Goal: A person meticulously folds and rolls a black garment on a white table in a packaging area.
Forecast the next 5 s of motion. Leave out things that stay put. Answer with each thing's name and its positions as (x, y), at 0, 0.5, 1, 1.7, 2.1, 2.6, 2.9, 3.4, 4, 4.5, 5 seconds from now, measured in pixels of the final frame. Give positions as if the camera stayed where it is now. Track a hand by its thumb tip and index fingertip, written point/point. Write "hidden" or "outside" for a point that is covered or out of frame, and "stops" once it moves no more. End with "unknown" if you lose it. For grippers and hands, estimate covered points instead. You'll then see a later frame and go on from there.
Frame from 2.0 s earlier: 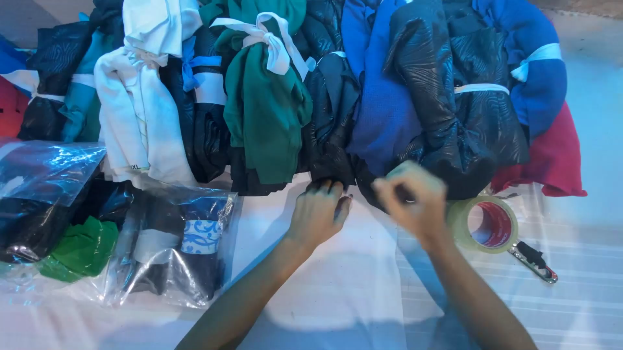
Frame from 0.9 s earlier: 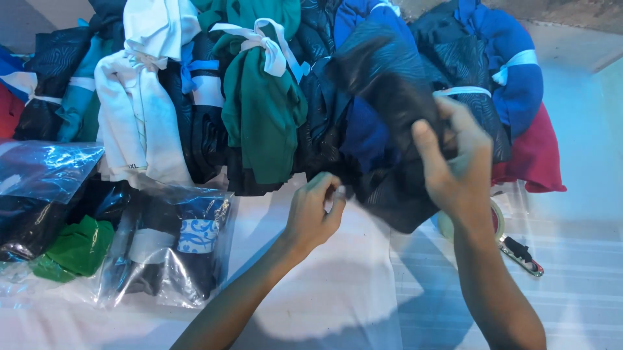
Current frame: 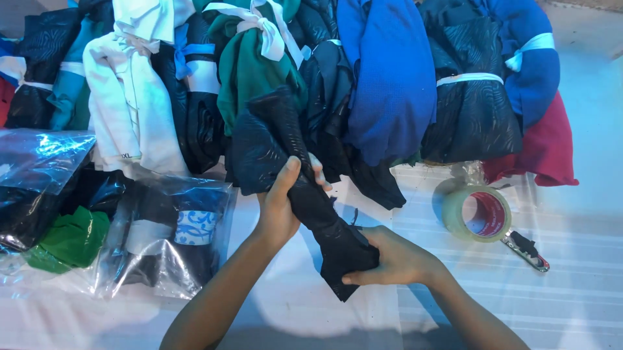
black patterned garment: (304, 194) (345, 221) (356, 227) (348, 244) (346, 246) (356, 242) (348, 235) (349, 233) (352, 235) (356, 240) (357, 241)
black fabric tie strip: (331, 226) (354, 222) (348, 212) (336, 226) (334, 231) (356, 229) (341, 222) (342, 222) (344, 230) (349, 225) (350, 229)
left hand: (296, 164)/(315, 168) (277, 133)/(253, 114) (345, 206)/(347, 185) (328, 239)/(326, 228) (323, 241)/(326, 232) (328, 242)/(344, 234) (327, 220)/(332, 216) (335, 227)/(340, 223) (338, 231)/(346, 222) (341, 228)/(349, 219) (345, 228)/(351, 221)
right hand: (343, 280)/(339, 259) (372, 279)/(388, 269) (368, 210)/(358, 203) (352, 236)/(346, 234) (342, 239)/(334, 226) (355, 236)/(363, 228) (345, 227)/(344, 220) (345, 229)/(346, 220) (344, 227)/(353, 226) (348, 220)/(353, 216) (350, 223)/(353, 218)

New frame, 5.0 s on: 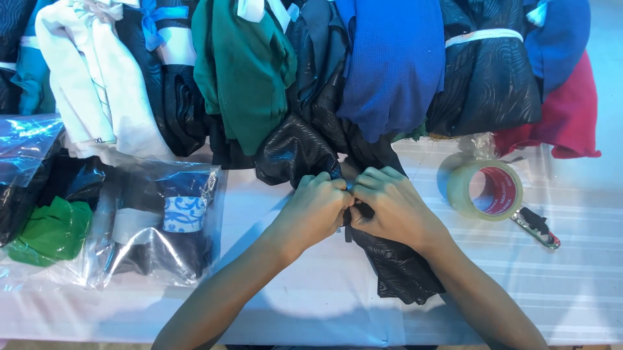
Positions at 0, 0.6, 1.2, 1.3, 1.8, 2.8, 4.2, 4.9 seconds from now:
black fabric tie strip: (349, 212) (348, 209) (349, 202) (349, 204) (357, 200) (355, 203) (370, 198) (358, 203)
left hand: (343, 210)/(350, 203) (340, 214)/(343, 207) (338, 208)/(346, 203) (339, 204)/(347, 199) (344, 201)/(357, 190) (348, 214)/(354, 209) (365, 207)/(359, 207) (356, 206)/(353, 201)
right hand: (348, 206)/(352, 200) (356, 193)/(356, 192) (364, 199)/(365, 194) (350, 217)/(360, 212) (360, 226)/(355, 223) (362, 204)/(356, 199) (368, 200)/(355, 189) (362, 203)/(369, 199)

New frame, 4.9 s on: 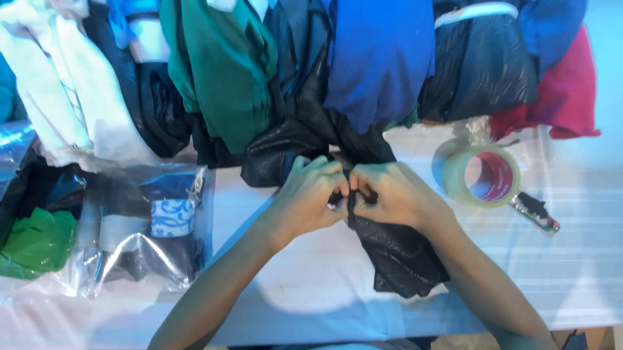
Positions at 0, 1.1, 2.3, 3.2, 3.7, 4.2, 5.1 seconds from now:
black patterned garment: (358, 216) (348, 218) (349, 212) (356, 204) (356, 209) (344, 208) (342, 171)
black fabric tie strip: (350, 196) (345, 200) (344, 192) (398, 132) (397, 137) (420, 146) (420, 146)
left hand: (349, 200)/(345, 195) (332, 209)/(338, 210) (331, 199)/(342, 179) (334, 195)/(345, 174) (330, 209)/(351, 179) (331, 195)/(334, 168) (321, 154)/(257, 95)
right hand: (355, 197)/(361, 192) (348, 206)/(346, 203) (340, 190)/(342, 188) (456, 108)/(464, 112) (454, 123)/(474, 101) (340, 213)/(360, 203) (355, 210)/(360, 158)

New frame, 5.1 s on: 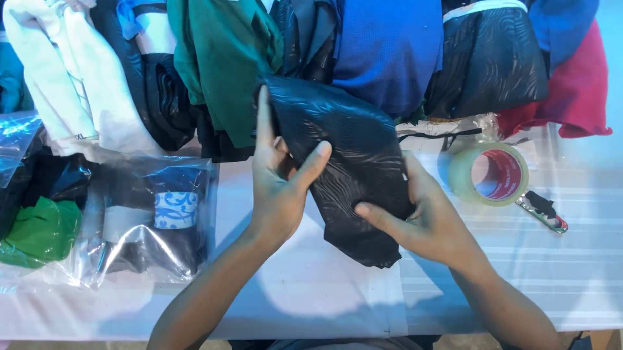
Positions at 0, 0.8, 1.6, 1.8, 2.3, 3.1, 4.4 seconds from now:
black patterned garment: (346, 165) (336, 171) (338, 191) (338, 194) (340, 229) (342, 231) (333, 210)
black fabric strip: hidden hidden hidden (374, 154) (374, 154) (383, 162) (519, 137)
left hand: (325, 146)/(261, 88) (259, 115)/(178, 63) (306, 191)/(310, 173) (304, 227)/(313, 211) (297, 203)/(288, 180) (290, 204)/(286, 184) (288, 163)/(279, 157)
right hand: (358, 204)/(364, 152) (397, 208)/(412, 209) (378, 186)/(372, 175) (388, 232)/(387, 220) (372, 187)/(367, 178) (391, 186)/(393, 174) (367, 213)/(369, 187)

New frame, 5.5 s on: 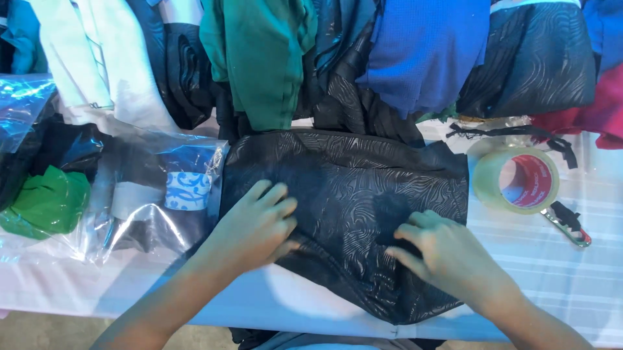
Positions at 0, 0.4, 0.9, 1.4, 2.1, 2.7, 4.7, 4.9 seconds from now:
black patterned garment: (346, 219) (340, 229) (342, 234) (342, 227) (352, 208) (352, 202) (341, 197) (341, 197)
clear plastic bag of dark rolled garments: (164, 197) (164, 197) (164, 197) (164, 197) (164, 197) (164, 197) outside outside
left hand: (298, 250)/(286, 224) (293, 198)/(290, 187) (277, 161)/(268, 147) (264, 150)/(262, 142) (256, 153)/(243, 140) (178, 106)/(167, 99) outside outside
right hand: (390, 253)/(399, 242) (401, 190)/(399, 179) (406, 194)/(428, 160) (451, 177)/(444, 154) (473, 168)/(449, 137) (475, 131)/(489, 119) unknown

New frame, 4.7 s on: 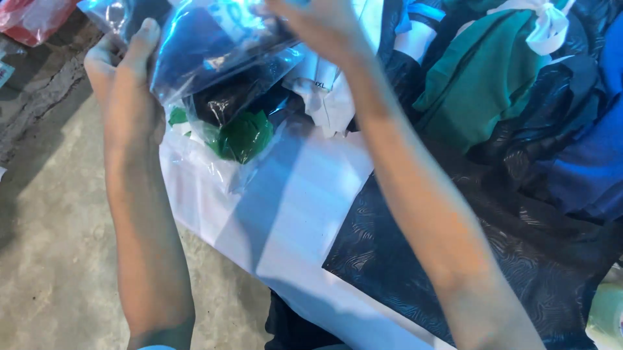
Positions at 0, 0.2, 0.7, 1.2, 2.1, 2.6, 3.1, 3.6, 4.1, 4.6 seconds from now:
black patterned garment: (487, 248) (487, 248) (487, 248) (487, 248) (487, 248) (487, 248) (489, 256) (436, 257) (443, 260) (435, 260)
clear plastic bag of dark rolled garments: (195, 34) (174, 47) (174, 53) (170, 50) (230, 9) stops
left hand: (152, 28)/(133, 31) (154, 46)/(135, 56) (162, 45)/(70, 16) (166, 45)/(74, 28) (394, 93)/(367, 47) (429, 224)/(439, 203) (386, 172)/(380, 136) (367, 162)/(359, 130) (374, 140)/(379, 126) (371, 146)/(378, 133)

